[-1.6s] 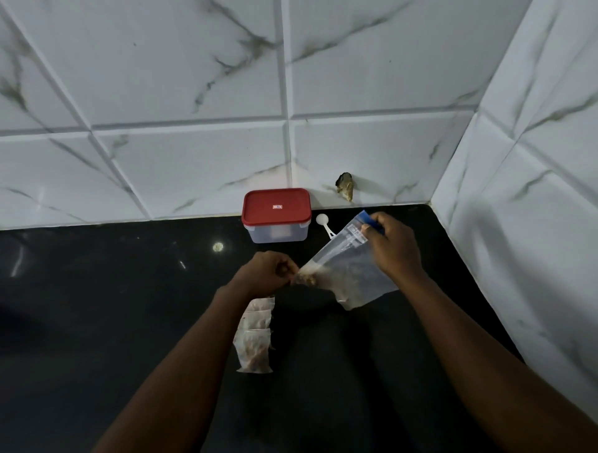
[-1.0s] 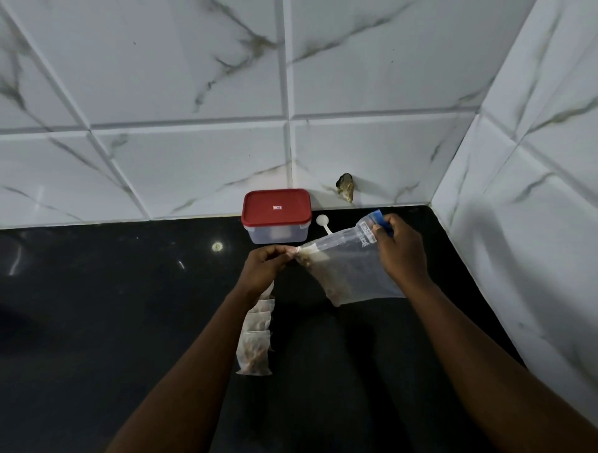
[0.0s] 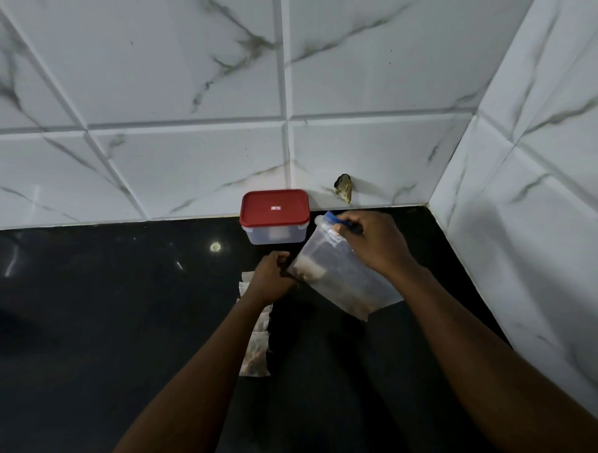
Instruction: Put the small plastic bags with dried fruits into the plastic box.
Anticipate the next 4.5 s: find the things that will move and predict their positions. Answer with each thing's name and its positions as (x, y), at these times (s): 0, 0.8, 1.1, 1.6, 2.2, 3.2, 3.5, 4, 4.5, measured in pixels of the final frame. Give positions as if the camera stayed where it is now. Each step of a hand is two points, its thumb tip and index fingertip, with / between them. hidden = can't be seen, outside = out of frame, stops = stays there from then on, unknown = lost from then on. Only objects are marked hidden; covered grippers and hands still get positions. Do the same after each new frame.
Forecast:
large clear zip bag with blue seal: (342, 269) (332, 269) (339, 267) (344, 304) (347, 324) (348, 329) (347, 325) stops
left hand: (295, 283)/(289, 258) (284, 287)/(290, 280) (294, 268)/(299, 261) (327, 342)/(332, 315) (323, 349)/(324, 347) (330, 375)/(334, 360) (323, 358)/(327, 351) (324, 348)/(332, 333) (324, 340)/(328, 315)
right hand: (336, 224)/(334, 215) (353, 264)/(352, 239) (365, 245)/(357, 236) (363, 334)/(354, 322) (371, 358)/(364, 351) (373, 370)/(373, 356) (377, 353)/(373, 352) (376, 341)/(370, 335) (372, 337)/(366, 315)

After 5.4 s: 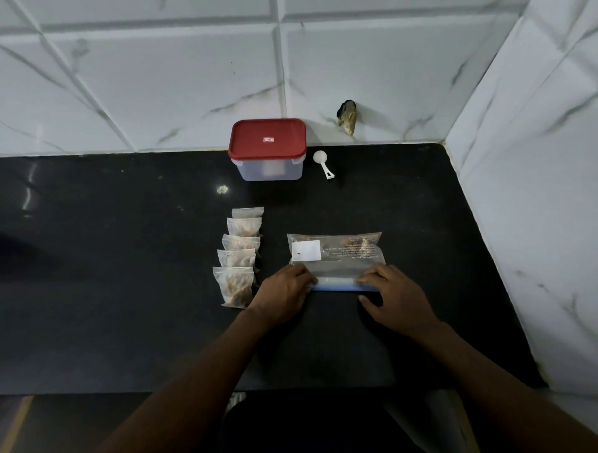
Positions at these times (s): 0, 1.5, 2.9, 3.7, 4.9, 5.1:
large clear zip bag with blue seal: (336, 262) (336, 258) (335, 248) (335, 254) (349, 249) (373, 250)
left hand: (311, 287)/(316, 278) (309, 271)/(316, 263) (314, 252)/(315, 242) (319, 258)/(322, 231) (328, 242)/(334, 225) (354, 236)/(365, 217)
right hand: (361, 297)/(357, 281) (366, 267)/(362, 263) (357, 256)/(356, 251) (345, 255)/(348, 235) (359, 250)/(361, 244) (385, 258)/(392, 252)

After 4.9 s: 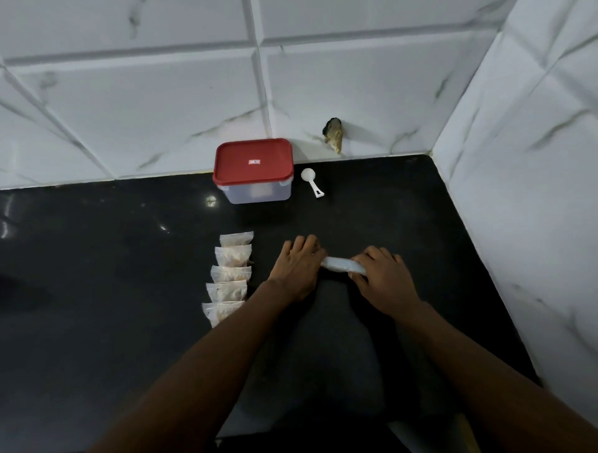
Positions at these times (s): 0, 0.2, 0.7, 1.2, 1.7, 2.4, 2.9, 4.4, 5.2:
large clear zip bag with blue seal: (342, 265) (369, 264) (392, 272) (386, 256) (388, 251) stops
clear plastic box: (257, 190) (257, 190) (257, 190) (257, 190) (257, 190) (257, 190) (282, 201) (316, 298) (324, 289)
red plastic lid: (253, 162) (253, 162) (253, 162) (253, 162) (253, 162) (253, 162) (281, 169) (322, 262) (321, 262)
left hand: (320, 266)/(326, 246) (347, 257)/(357, 237) (383, 258)/(402, 242) (363, 244)/(377, 230) (283, 201)/(279, 198) (216, 179)/(213, 168) (240, 191)/(234, 173) (305, 308)/(275, 267) (291, 296)/(280, 264)
right hand: (353, 272)/(355, 264) (380, 279)/(386, 272) (393, 286)/(406, 283) (374, 258)/(393, 247) (293, 209)/(310, 191) (282, 164)/(288, 163) (316, 172)/(319, 164) (323, 287)/(333, 255) (272, 296)/(281, 264)

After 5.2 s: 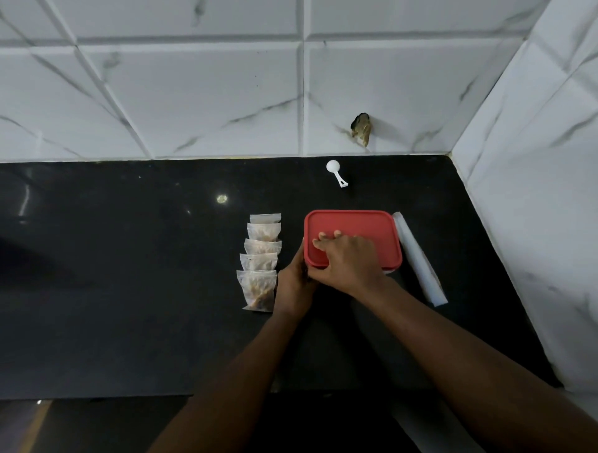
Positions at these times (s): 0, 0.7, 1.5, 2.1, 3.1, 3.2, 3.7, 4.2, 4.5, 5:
clear plastic box: (350, 266) (344, 270) (350, 269) (351, 267) (351, 242) stops
red plastic lid: (351, 239) (349, 237) (351, 236) (356, 234) (336, 207) (335, 204) (324, 196) (321, 168) (312, 161) (288, 178)
left hand: (319, 270)/(311, 241) (340, 271)/(306, 228) (388, 270)/(379, 202) (395, 254)/(382, 202) (379, 198)/(376, 176) (378, 193)/(376, 173) (365, 174)/(360, 180) (291, 138)/(305, 157) (272, 174)/(277, 170) (256, 181)/(252, 174)
right hand: (305, 266)/(312, 239) (357, 275)/(349, 241) (380, 282)/(399, 222) (377, 274)/(381, 245) (380, 247)/(401, 196) (374, 227)/(393, 176) (359, 185)/(362, 156) (358, 166)/(361, 163) (347, 165)/(349, 167) (320, 185)/(324, 182)

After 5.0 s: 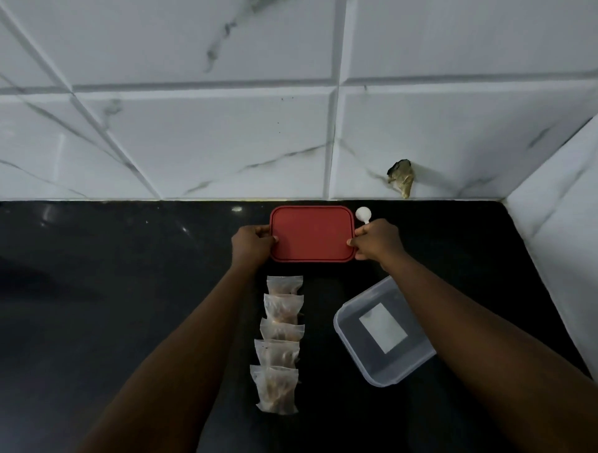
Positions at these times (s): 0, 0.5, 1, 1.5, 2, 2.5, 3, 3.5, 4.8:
large clear zip bag with blue seal: (492, 385) (492, 385) (492, 385) (492, 385) (492, 385) (481, 364) (503, 368) (495, 356) (400, 322)
clear plastic box: (386, 331) (386, 331) (395, 328) (398, 339) (398, 351) stops
left hand: (274, 237)/(270, 226) (283, 244)/(274, 234) (361, 308)/(349, 296) (338, 317)/(340, 307) (349, 312)/(338, 296) (456, 338)/(459, 324) (474, 341)/(487, 321) (436, 331)/(453, 297) (374, 320)/(374, 296)
right hand: (350, 243)/(354, 238) (353, 249)/(354, 240) (408, 278)/(404, 262) (445, 315)/(432, 290) (477, 327)/(470, 308) (476, 355)/(481, 351) (488, 347)/(485, 342) (475, 319)/(462, 324) (411, 325)/(407, 304)

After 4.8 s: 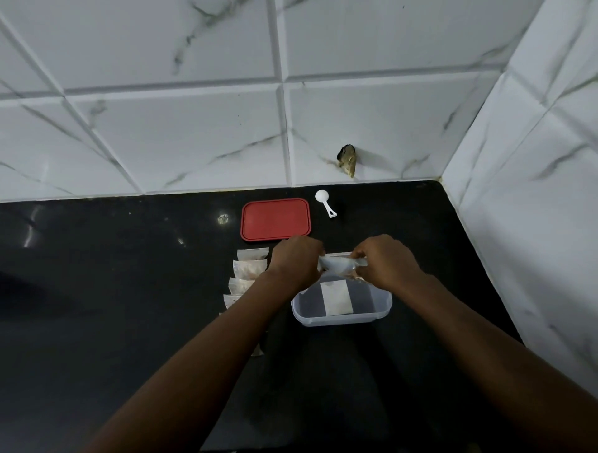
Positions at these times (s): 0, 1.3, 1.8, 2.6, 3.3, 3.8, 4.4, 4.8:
large clear zip bag with blue seal: (340, 265) (336, 278) (324, 280) (345, 284) stops
small bag of dried fruits: (256, 348) (256, 348) (256, 348) (218, 340) (228, 311) (320, 280) (324, 287) (322, 285)
left hand: (321, 268)/(322, 251) (313, 282)/(307, 272) (307, 266)/(303, 260) (218, 317)/(227, 307) (229, 298)/(233, 298) (310, 263)/(315, 260) (311, 262)/(313, 256) (234, 280)/(243, 278)
right hand: (352, 271)/(349, 255) (345, 281)/(349, 264) (338, 275)/(336, 268) (249, 318)/(246, 307) (261, 299)/(259, 300) (343, 266)/(339, 265) (332, 270)/(330, 259) (262, 275)/(256, 271)

